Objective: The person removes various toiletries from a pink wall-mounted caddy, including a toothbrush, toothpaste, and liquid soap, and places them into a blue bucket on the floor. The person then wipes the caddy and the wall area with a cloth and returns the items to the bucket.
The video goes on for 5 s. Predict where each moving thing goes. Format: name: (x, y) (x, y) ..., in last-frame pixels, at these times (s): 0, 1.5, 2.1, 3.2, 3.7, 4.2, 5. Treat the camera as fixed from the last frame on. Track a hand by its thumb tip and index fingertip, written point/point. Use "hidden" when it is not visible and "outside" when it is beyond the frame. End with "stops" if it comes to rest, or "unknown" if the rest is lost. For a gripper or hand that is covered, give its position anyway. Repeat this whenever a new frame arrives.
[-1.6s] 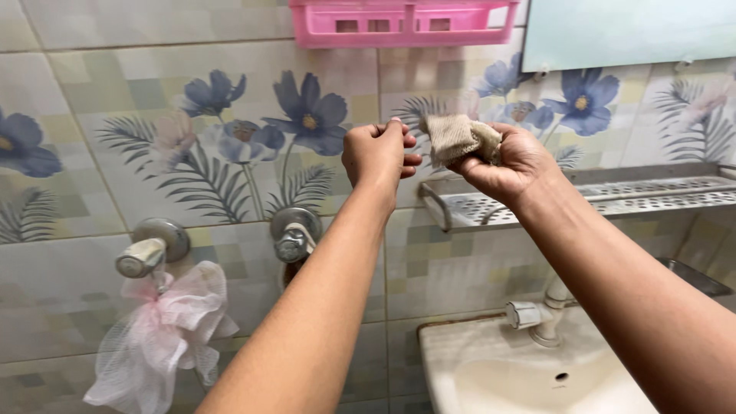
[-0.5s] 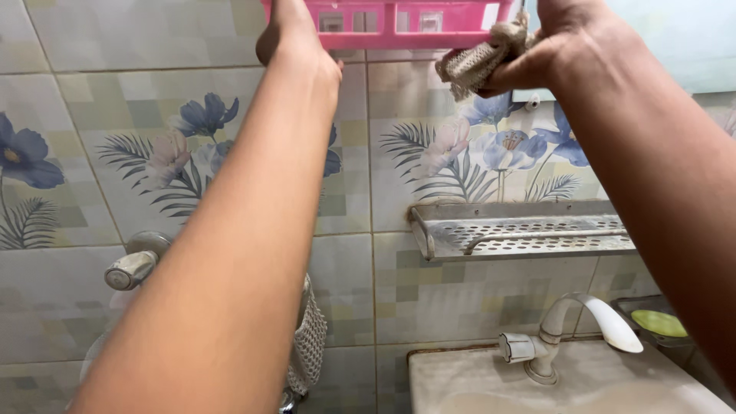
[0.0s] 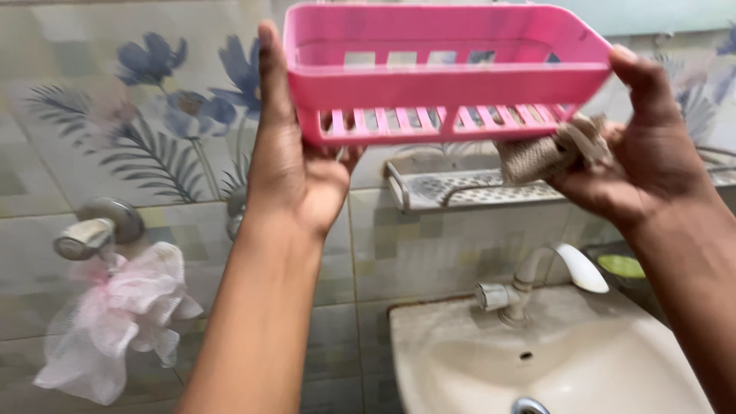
pink plastic slotted caddy: (443, 78) (548, 381) (588, 384) (594, 383) (565, 377) (533, 380) (554, 377)
beige knitted cloth: (552, 152) (600, 339) (487, 377) outside (544, 408) (575, 344) (508, 345)
left hand: (262, 45)/(305, 41) (452, 334)/(476, 340) (465, 342)/(492, 353) (466, 344)/(498, 367) (454, 340)/(480, 342) (430, 337)/(461, 336) (454, 347)/(465, 345)
right hand: (619, 53)/(541, 61) (619, 315)/(584, 288) (474, 381)/(477, 356) outside/(481, 409) (535, 392)/(516, 383) (627, 329)/(576, 308) (499, 345)/(493, 314)

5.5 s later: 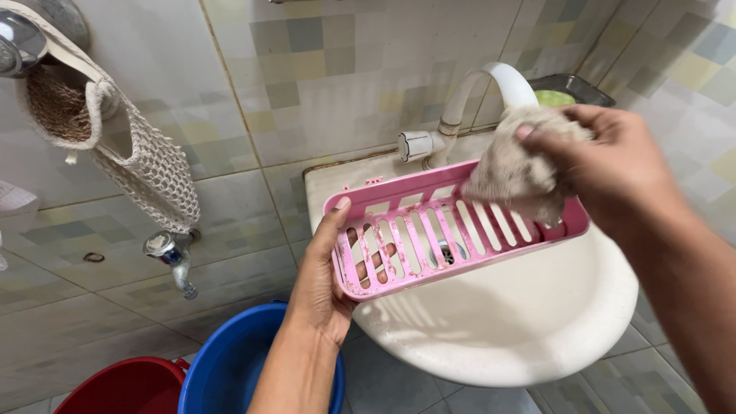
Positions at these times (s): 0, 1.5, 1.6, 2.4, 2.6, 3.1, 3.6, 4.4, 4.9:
pink plastic slotted caddy: (458, 225) (477, 221) (477, 223) (499, 213) (499, 211) (482, 208) (432, 217) (333, 213) (251, 155)
beige knitted cloth: (527, 163) (374, 278) (376, 283) (431, 299) (448, 293) (466, 278) (511, 198) (520, 235) (460, 207)
left hand: (341, 206)/(364, 206) (337, 201)/(387, 213) (339, 204)/(385, 211) (355, 195)/(399, 203) (360, 197)/(392, 200) (357, 201)/(382, 201) (327, 199)/(351, 197) (182, 191)/(239, 182) outside/(73, 125)
right hand: (529, 131)/(526, 121) (381, 272)/(380, 267) (389, 281)/(387, 277) (400, 268)/(406, 274) (422, 260)/(424, 265) (457, 241)/(453, 249) (517, 163)/(485, 160) (480, 226)/(466, 182) (425, 164)/(421, 154)

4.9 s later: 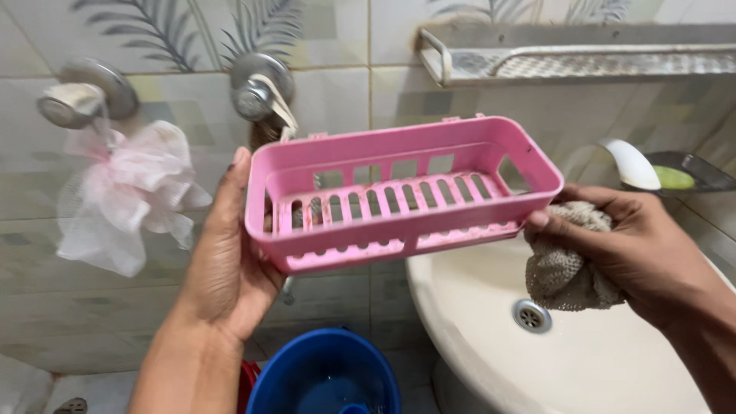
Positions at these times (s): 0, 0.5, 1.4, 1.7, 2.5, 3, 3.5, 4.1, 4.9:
pink plastic slotted caddy: (403, 193) outside hidden hidden hidden outside outside outside hidden
beige knitted cloth: (570, 260) (595, 86) outside outside outside outside outside outside (438, 167)
left hand: (235, 156)/(292, 160) outside outside outside outside outside outside outside (418, 158)/(395, 155)
right hand: (542, 217)/(533, 207) outside outside outside outside outside outside outside (466, 135)/(443, 142)

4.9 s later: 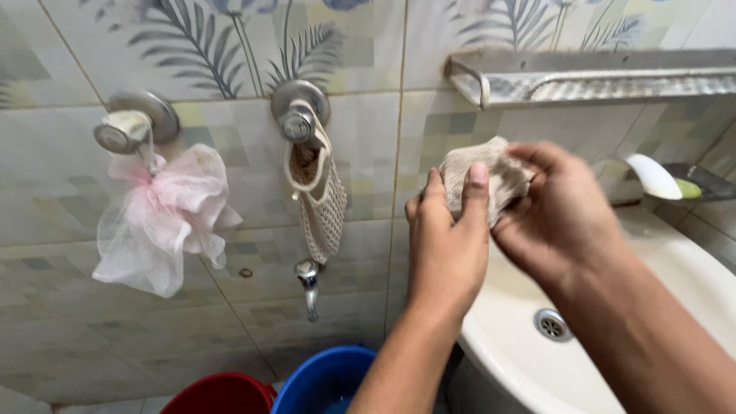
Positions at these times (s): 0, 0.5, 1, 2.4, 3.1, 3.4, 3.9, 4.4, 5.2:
beige knitted cloth: (489, 178) (499, 237) (547, 68) (498, 82) (575, 65) (581, 67) (655, 64) outside outside
left hand: (475, 170)/(443, 168) (449, 212)/(471, 232) (524, 48)/(542, 34) (483, 94)/(476, 66) (557, 90)/(534, 61) (545, 91)/(541, 72) (620, 82)/(619, 68) (730, 78)/(735, 69) outside
right hand: (518, 148)/(492, 155) (499, 230)/(490, 219) (541, 66)/(536, 16) (496, 93)/(493, 71) (571, 76)/(549, 55) (572, 88)/(563, 66) (646, 87)/(628, 65) outside outside

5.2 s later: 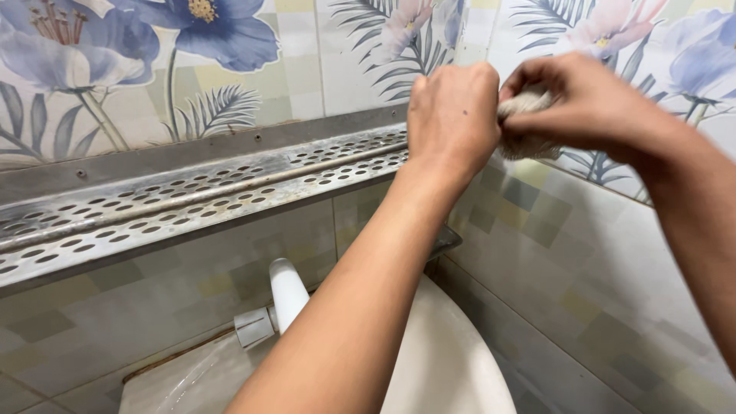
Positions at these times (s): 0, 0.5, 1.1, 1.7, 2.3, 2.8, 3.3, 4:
beige knitted cloth: (527, 121) (252, 36) (145, 161) (398, 118) (508, 123) (441, 123) outside hidden
left hand: (491, 102)/(486, 96) (129, 78)/(139, 46) outside (145, 119)/(179, 102) (199, 148)/(232, 132) (229, 212)/(268, 192) outside unknown
right hand: (504, 124)/(502, 108) (237, 27)/(218, 3) (162, 176)/(118, 167) (415, 125)/(385, 110) (491, 113)/(487, 101) (480, 108)/(453, 111) outside unknown

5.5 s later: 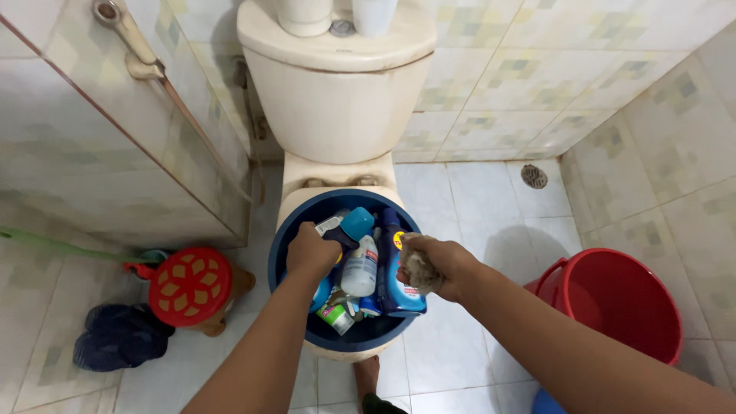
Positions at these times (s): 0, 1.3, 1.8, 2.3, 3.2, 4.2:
beige knitted cloth: (421, 268) (379, 266) (455, 308) (722, 410) hidden hidden
blue Surf Excel detergent bottle with turquoise cap: (336, 251) (335, 262) (398, 304) outside outside hidden
left hand: (334, 248)/(316, 229) (346, 279)/(334, 240) (420, 318)/(391, 270) outside/(647, 371) unknown
right hand: (407, 236)/(403, 248) (374, 244)/(366, 246) (446, 287)/(431, 281) outside/(697, 345) unknown

